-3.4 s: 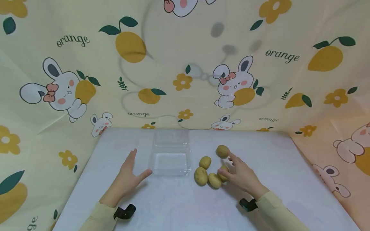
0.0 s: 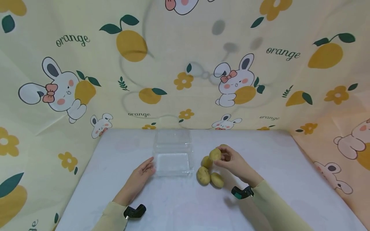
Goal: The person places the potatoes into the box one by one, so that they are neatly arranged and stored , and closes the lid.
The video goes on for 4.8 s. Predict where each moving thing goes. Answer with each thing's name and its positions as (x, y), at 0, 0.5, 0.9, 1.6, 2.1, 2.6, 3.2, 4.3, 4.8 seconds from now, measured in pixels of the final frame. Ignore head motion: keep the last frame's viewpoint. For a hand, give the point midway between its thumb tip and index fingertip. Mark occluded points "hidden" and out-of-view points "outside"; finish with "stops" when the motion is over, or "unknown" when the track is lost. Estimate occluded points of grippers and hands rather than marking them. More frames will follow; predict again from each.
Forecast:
yellow potato: (216, 155) (192, 154) (178, 156) (166, 159) stops
right hand: (218, 156) (196, 154) (180, 155) (169, 158) (168, 159) (167, 158) (173, 153) (216, 168) (218, 173)

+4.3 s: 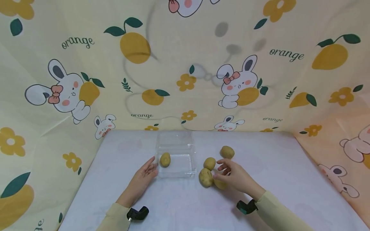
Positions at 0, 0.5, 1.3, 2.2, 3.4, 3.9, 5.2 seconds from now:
pale yellow potato: (220, 182) (220, 182) (219, 181) (220, 181) (197, 158) (176, 160) (166, 168)
right hand: (218, 169) (221, 175) (223, 180) (222, 182) (200, 160) (178, 162) (173, 169)

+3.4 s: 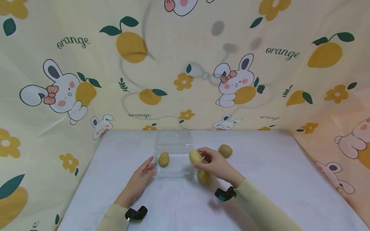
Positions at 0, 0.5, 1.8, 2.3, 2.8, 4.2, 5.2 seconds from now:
pale yellow potato: (195, 157) (174, 159) (164, 167) stops
right hand: (198, 159) (176, 161) (171, 168) (171, 171) (179, 158) (214, 158) (212, 162)

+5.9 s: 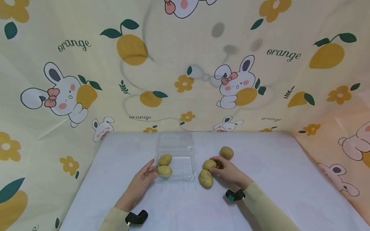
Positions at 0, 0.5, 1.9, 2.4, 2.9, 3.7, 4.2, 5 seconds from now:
small yellow potato: (209, 166) (210, 166) (195, 152) (183, 157) (178, 160) (175, 164) (175, 163) (176, 161)
right hand: (213, 165) (213, 165) (199, 152) (186, 157) (180, 159) (178, 162) stops

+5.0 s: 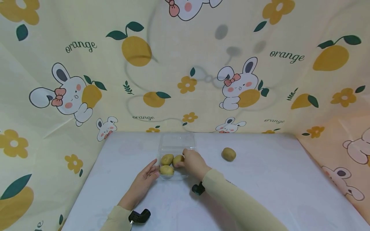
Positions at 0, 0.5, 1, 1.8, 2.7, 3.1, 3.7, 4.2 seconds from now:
right hand: (182, 163) (182, 163) (189, 155) (207, 166) (209, 177) (209, 179) stops

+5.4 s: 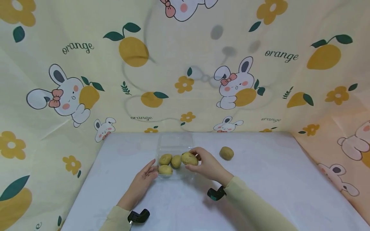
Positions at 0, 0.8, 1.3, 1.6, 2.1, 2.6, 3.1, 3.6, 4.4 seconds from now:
large yellow potato: (190, 159) (182, 166) (180, 167) (180, 168) stops
right hand: (190, 160) (183, 167) (182, 168) (183, 169) (184, 169) (195, 155) (219, 148) (227, 148) (230, 151)

